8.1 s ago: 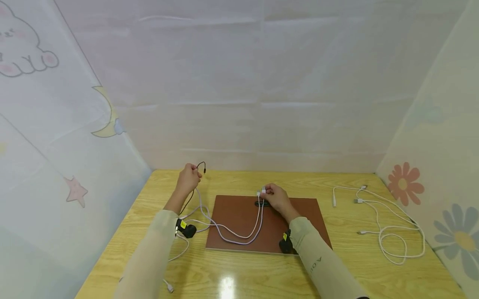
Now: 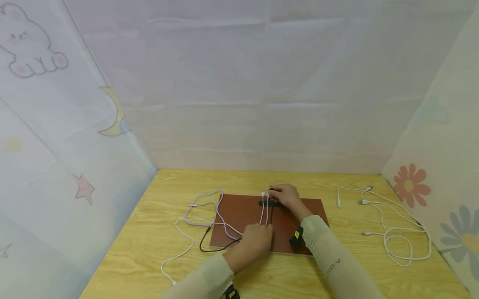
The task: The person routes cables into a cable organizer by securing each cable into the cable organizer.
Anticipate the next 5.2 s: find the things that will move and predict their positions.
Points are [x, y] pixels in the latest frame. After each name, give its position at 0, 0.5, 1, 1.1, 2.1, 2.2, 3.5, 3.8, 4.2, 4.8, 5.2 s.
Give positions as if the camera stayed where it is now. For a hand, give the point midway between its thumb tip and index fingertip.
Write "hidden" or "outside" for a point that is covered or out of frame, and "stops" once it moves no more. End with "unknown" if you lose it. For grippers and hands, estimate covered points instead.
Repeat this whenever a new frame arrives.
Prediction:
black cable: [239, 240] [241, 239] [241, 238] [241, 237] [243, 233] [242, 234] [242, 232] [243, 233] [249, 246] [252, 253] [253, 254]

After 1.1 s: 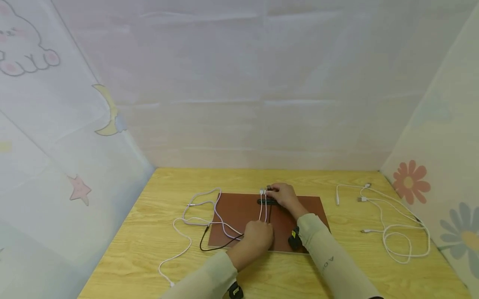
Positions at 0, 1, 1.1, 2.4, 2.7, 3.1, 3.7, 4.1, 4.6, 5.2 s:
black cable: [239, 237] [241, 233] [241, 233] [241, 231] [241, 232] [248, 246] [251, 253] stops

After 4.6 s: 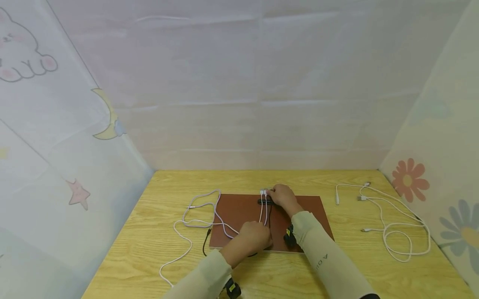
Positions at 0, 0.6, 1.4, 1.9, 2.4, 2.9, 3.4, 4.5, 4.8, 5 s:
white USB cable: [408, 246] [408, 246] [408, 246] [408, 246] [408, 246] [408, 246] [408, 246] [419, 229] stops
right hand: [275, 196] [276, 196] [291, 188] [298, 187] [310, 188] [332, 191] [348, 192] [374, 198] stops

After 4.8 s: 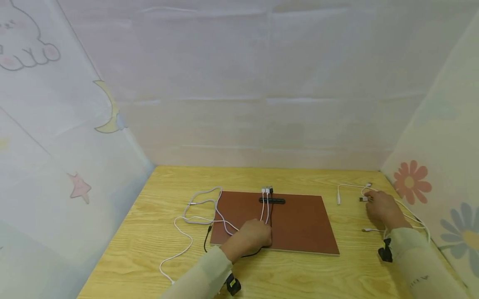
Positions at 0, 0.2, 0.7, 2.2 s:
black cable: [253, 254] [253, 254] [253, 254] [219, 254]
white USB cable: [426, 232] [427, 232] [424, 230] [384, 241]
left hand: [270, 242] [269, 242] [270, 241] [271, 230]
right hand: [375, 199] [373, 200] [375, 193] [376, 161]

